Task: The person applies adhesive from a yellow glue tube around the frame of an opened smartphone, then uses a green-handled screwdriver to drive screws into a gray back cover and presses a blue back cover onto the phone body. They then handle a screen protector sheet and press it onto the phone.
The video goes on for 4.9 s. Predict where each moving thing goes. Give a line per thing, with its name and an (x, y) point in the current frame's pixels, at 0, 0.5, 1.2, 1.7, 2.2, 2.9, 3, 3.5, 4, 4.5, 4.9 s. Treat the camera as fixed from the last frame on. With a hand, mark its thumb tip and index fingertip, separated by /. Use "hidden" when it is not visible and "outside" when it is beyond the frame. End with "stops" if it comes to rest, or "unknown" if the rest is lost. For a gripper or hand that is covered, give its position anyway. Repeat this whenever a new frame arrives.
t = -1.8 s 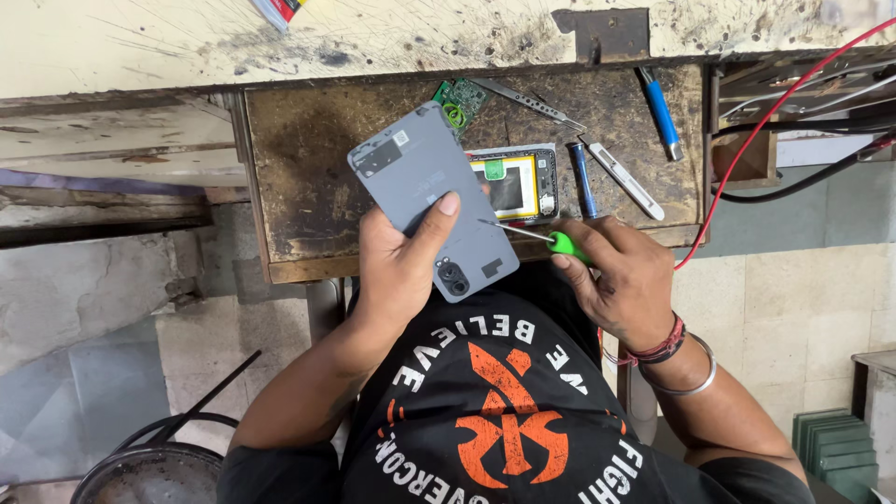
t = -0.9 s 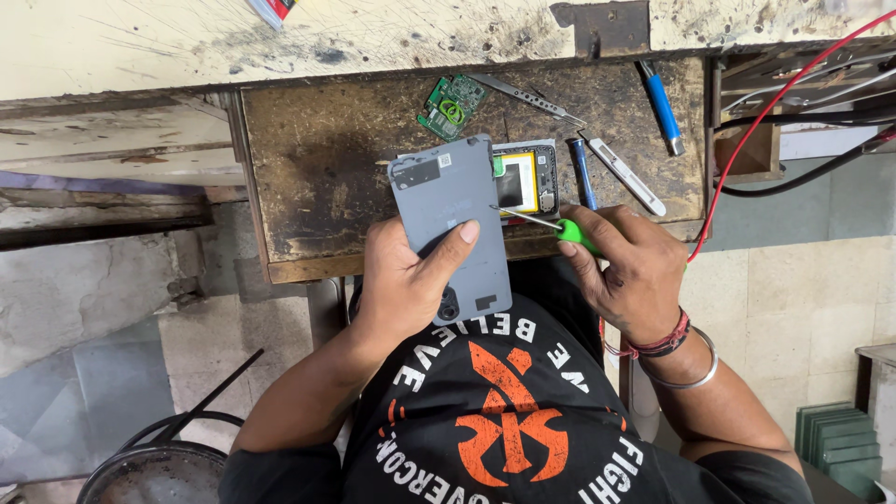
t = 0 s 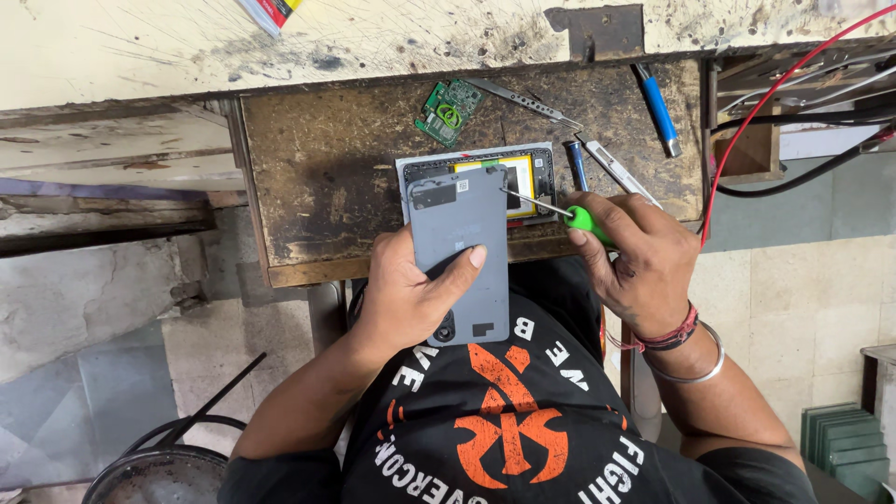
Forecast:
phone back cover, gray inside and blue outside: (459, 255) (463, 263) (463, 262) (465, 266) (465, 265) (463, 262) (463, 262) (459, 261) (456, 261) (462, 262) (468, 275)
green-handled electric screwdriver: (588, 223) (588, 218) (587, 228) (588, 218) (586, 218) (582, 219) (582, 217) (582, 221) (580, 223) (585, 219) (569, 225)
left hand: (478, 252)/(473, 234) (481, 261)/(479, 241) (479, 260)/(478, 239) (481, 260)/(481, 240) (481, 259)/(480, 242) (478, 257)/(475, 241) (477, 256)/(475, 240) (475, 256)/(473, 238) (472, 256)/(472, 239) (477, 257)/(478, 226) (485, 266)/(488, 200)

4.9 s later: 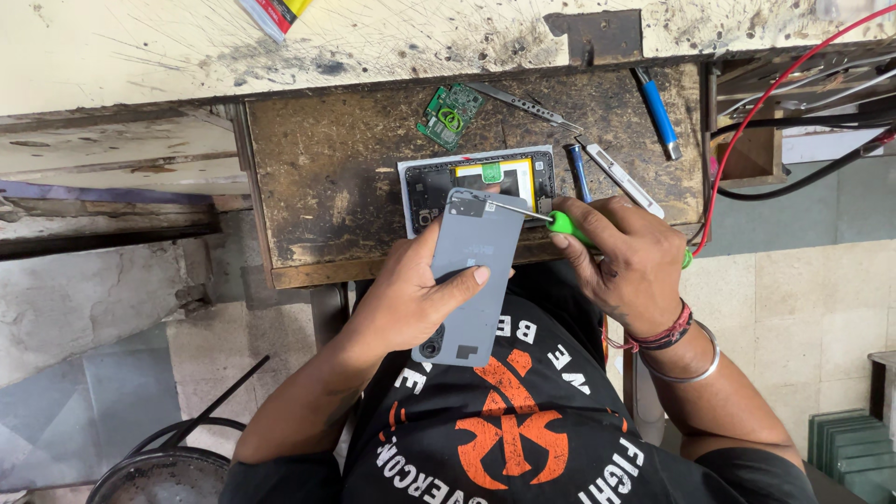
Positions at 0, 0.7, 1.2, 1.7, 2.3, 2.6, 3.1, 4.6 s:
phone back cover, gray inside and blue outside: (469, 277) (468, 276) (469, 278) (472, 271) (491, 266) (488, 270) (502, 242) (517, 243)
green-handled electric screwdriver: (570, 227) (573, 226) (571, 226) (565, 213) (569, 201) (569, 201) (608, 187) (620, 202)
left hand: (486, 268)/(489, 203) (482, 267)/(487, 211) (484, 268)/(489, 224) (485, 261)/(493, 224) (511, 262)/(509, 216) (504, 224)/(503, 189) unknown
right hand: (554, 233)/(559, 201) (557, 233)/(563, 201) (554, 234)/(561, 203) (550, 221)/(559, 186) (534, 225)/(534, 202) (537, 224)/(535, 203) (569, 205)/(570, 179) (581, 213)/(583, 195)

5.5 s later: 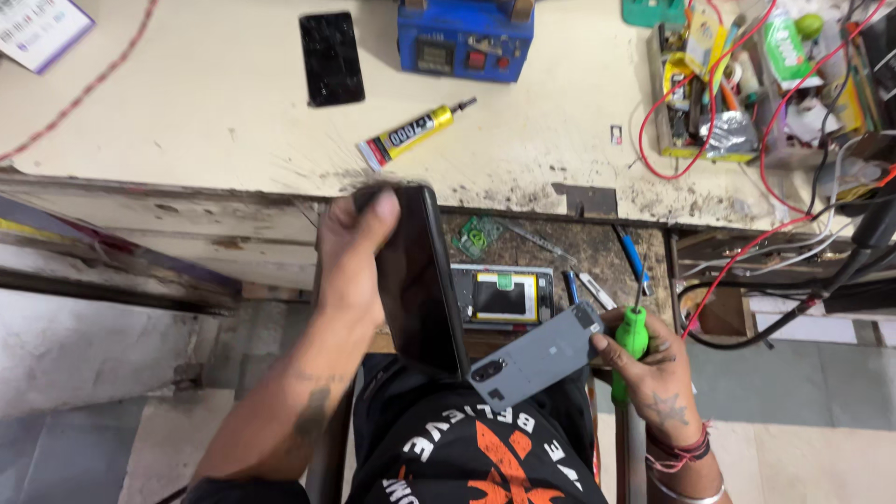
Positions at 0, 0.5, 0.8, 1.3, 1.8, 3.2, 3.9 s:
phone back cover, gray inside and blue outside: (539, 357) (540, 339) (550, 343) (570, 346) (563, 352) (552, 360) (546, 360)
green-handled electric screwdriver: (630, 337) (642, 329) (654, 334) (669, 342) (665, 343) (651, 349) (646, 349)
black smartphone in a dark case: (417, 280) (466, 442) (476, 447) (436, 298) (439, 260) (468, 208) (513, 178)
left hand: (393, 210)/(397, 196) (415, 370)/(515, 416) (411, 374)/(527, 435) (362, 262)/(473, 249) (372, 222)/(472, 212) (400, 173)/(496, 161) (493, 125)/(500, 132)
right hand: (597, 341)/(602, 323) (605, 331)/(616, 314) (615, 334)/(627, 316) (632, 335)/(646, 318) (628, 341)/(639, 323) (614, 348)/(623, 333) (610, 349)/(619, 335)

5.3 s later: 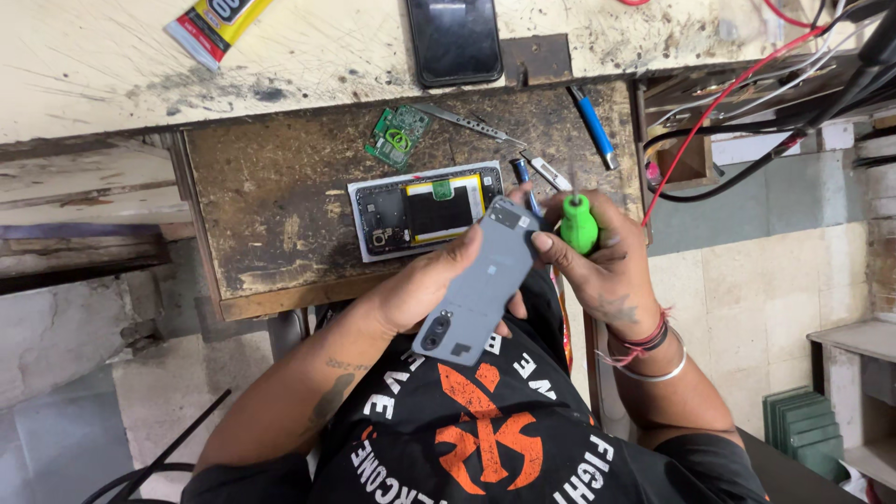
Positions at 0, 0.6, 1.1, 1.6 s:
phone back cover, gray inside and blue outside: (479, 280) (460, 277) stops
green-handled electric screwdriver: (578, 227) (543, 235) (547, 232) (539, 232)
left hand: (469, 227)/(518, 192) (434, 223)/(481, 176) (422, 222)/(471, 177) (432, 223)/(479, 181)

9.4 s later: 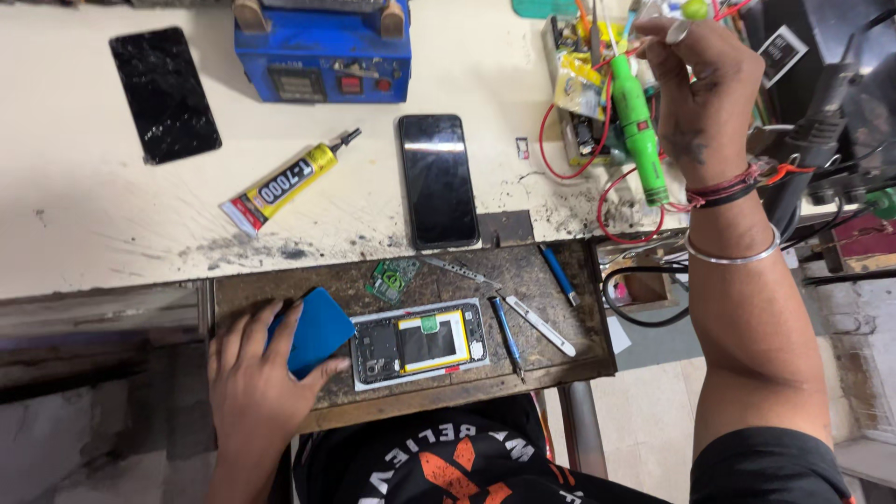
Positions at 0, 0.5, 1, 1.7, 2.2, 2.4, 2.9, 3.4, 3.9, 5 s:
phone back cover, gray inside and blue outside: (308, 333) (280, 351) stops
black smartphone in a dark case: (438, 181) (436, 161) (445, 161) (449, 132) (437, 132) (438, 135) (449, 140) (448, 147) (440, 149) (441, 152)
red charging cable with white plug: (672, 34) (568, 96) (558, 120) (553, 146) (535, 148) (533, 151) hidden hidden hidden hidden
left hand: (341, 358)/(294, 306) (498, 209)/(430, 103) (464, 179)/(397, 121) (461, 119)/(461, 125) (465, 123)/(438, 117) (469, 130)/(443, 125) (483, 139)/(423, 126) (434, 167)/(426, 151) (429, 172)/(421, 156) (435, 175)/(421, 158)
right hand: (657, 47)/(646, 37) (573, 102)/(569, 91) (561, 130)/(567, 117) (553, 152)/(561, 136) (532, 160)/(541, 146) (530, 162)/(540, 148) (514, 169)/(518, 131) (480, 212)/(495, 107) (469, 206)/(485, 116) (472, 208)/(462, 114)

